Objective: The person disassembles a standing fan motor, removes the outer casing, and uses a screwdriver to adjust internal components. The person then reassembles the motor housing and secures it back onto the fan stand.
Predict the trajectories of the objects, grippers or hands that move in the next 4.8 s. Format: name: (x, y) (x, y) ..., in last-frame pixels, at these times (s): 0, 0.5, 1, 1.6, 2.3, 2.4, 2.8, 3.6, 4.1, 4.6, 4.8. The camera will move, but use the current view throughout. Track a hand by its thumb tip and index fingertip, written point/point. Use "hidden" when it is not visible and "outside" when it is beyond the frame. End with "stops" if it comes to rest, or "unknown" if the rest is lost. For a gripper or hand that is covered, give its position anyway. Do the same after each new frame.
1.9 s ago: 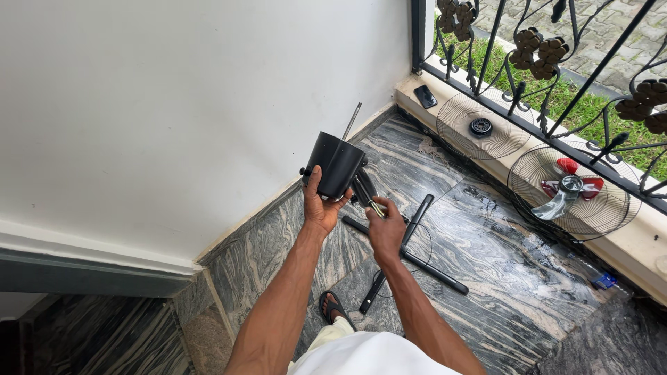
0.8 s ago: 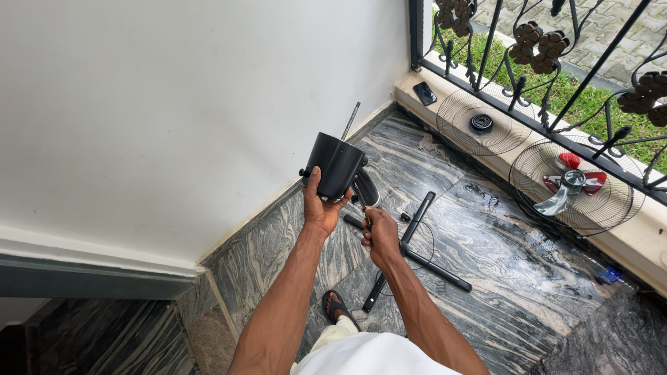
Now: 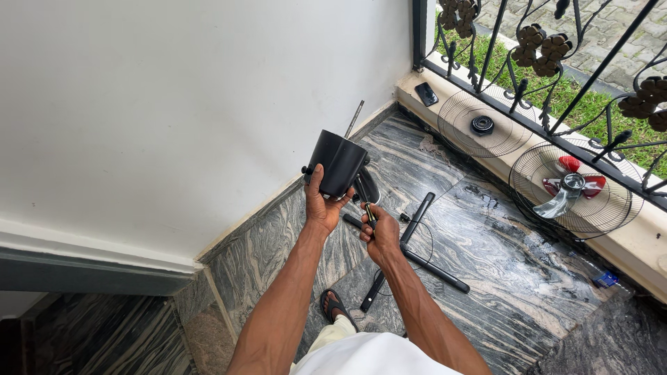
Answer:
black and yellow screwdriver: (369, 211) (369, 210) (374, 206) (370, 198) (373, 204) (373, 203) (370, 203) (377, 206) (377, 207) (382, 215) (377, 199)
right hand: (374, 206)/(363, 206) (375, 208)/(364, 206) (373, 209)/(374, 206) (369, 207)/(371, 209) (370, 207)/(374, 200) (371, 207)/(373, 202) (367, 208)/(370, 204) (378, 208)/(380, 202) (372, 212)/(378, 200) (375, 201)/(374, 203) (373, 183)/(361, 191)

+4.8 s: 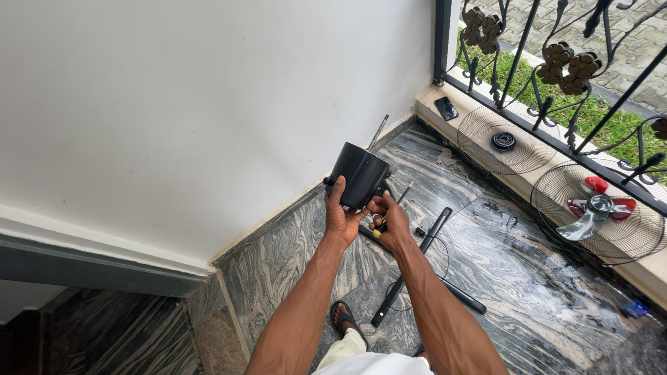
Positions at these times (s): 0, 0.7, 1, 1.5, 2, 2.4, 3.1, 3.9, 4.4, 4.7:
black and yellow screwdriver: (391, 210) (395, 197) (392, 200) (397, 201) (393, 201) (396, 197) (392, 194) stops
right hand: (387, 194)/(375, 201) (380, 191)/(382, 196) (384, 189)/(378, 195) (383, 189)/(379, 193) (380, 189)/(376, 198) (381, 195)/(380, 193) (376, 192)/(379, 193) stops

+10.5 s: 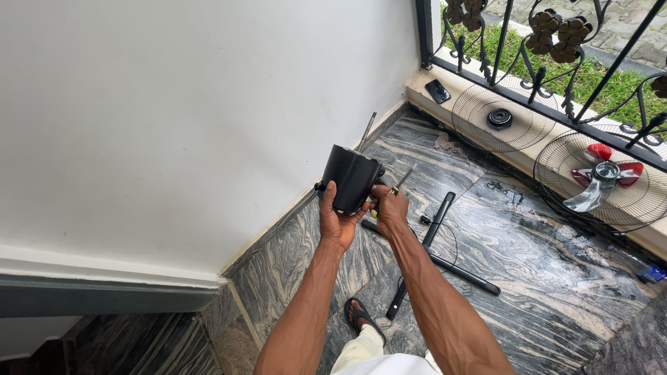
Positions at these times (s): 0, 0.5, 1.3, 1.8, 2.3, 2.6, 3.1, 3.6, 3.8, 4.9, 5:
black standing fan motor head: (349, 179) (349, 181) (349, 182) (349, 182) (354, 182) (361, 181) (394, 197) stops
black and yellow screwdriver: (393, 191) (387, 201) (386, 203) (394, 207) (414, 214) (432, 220) (539, 239) outside outside outside outside
small silver screw: hidden hidden hidden (374, 200) (388, 208) (408, 204) (501, 210) outside outside outside outside
left hand: (333, 186)/(340, 182) (332, 187)/(341, 184) (333, 188)/(340, 185) (332, 189)/(339, 184) (334, 190)/(342, 186) (340, 195)/(344, 189) (361, 238)/(386, 236) (466, 239)/(471, 237) (531, 223)/(534, 218) outside outside
right hand: (374, 188)/(374, 188) (376, 187)/(378, 192) (377, 189)/(374, 195) (370, 205)/(378, 201) (387, 208)/(395, 205) (410, 210)/(406, 206) (511, 221)/(511, 217) outside outside outside outside

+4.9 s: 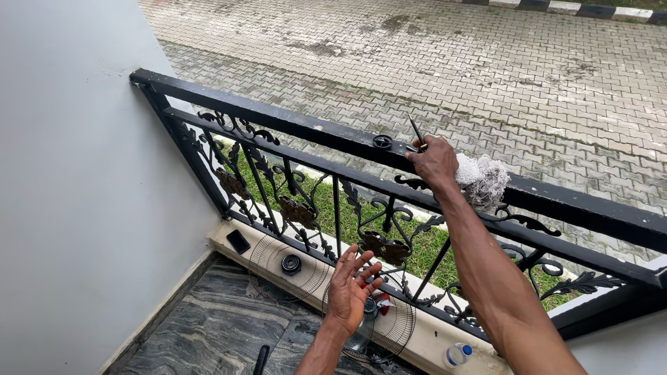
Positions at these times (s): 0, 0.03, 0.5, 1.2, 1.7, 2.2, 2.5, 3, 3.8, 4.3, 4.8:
black and yellow screwdriver: (423, 145) (424, 145) (436, 141) (274, 310) outside outside outside outside outside outside outside
left hand: (351, 257)/(355, 246) (351, 257)/(355, 246) (342, 265)/(346, 252) outside outside outside outside outside outside outside outside
right hand: (405, 155)/(416, 149) (406, 156)/(417, 149) (416, 158)/(426, 142) (245, 290)/(249, 291) outside outside outside outside outside outside outside

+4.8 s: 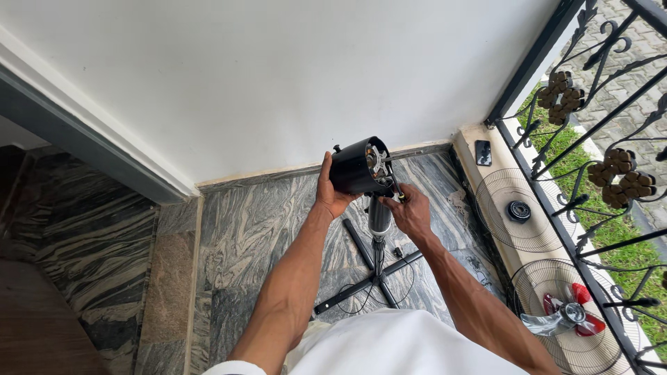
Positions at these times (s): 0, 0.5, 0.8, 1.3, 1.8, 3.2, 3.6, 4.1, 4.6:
black standing fan motor head: (360, 167) (367, 167) (381, 172) (393, 176) (415, 163) (350, 190) (362, 192) (371, 143) (367, 139)
black and yellow screwdriver: (399, 195) (409, 194) (413, 201) (421, 208) (402, 216) (314, 219) (327, 222) (328, 174) (324, 164)
left hand: (325, 156)/(350, 158) (344, 162)/(352, 155) (363, 166)/(356, 149) (375, 172)/(366, 150) (368, 183)/(380, 148) (363, 213)/(388, 225) (355, 220)/(389, 238) (354, 192)/(379, 219) (346, 194)/(375, 222)
right hand: (381, 199)/(387, 192) (385, 197)/(389, 191) (389, 199)/(392, 194) (399, 201)/(402, 200) (432, 197)/(425, 192) (324, 188)/(340, 245) (344, 197)/(347, 248) (352, 163)/(336, 210) (357, 161)/(322, 196)

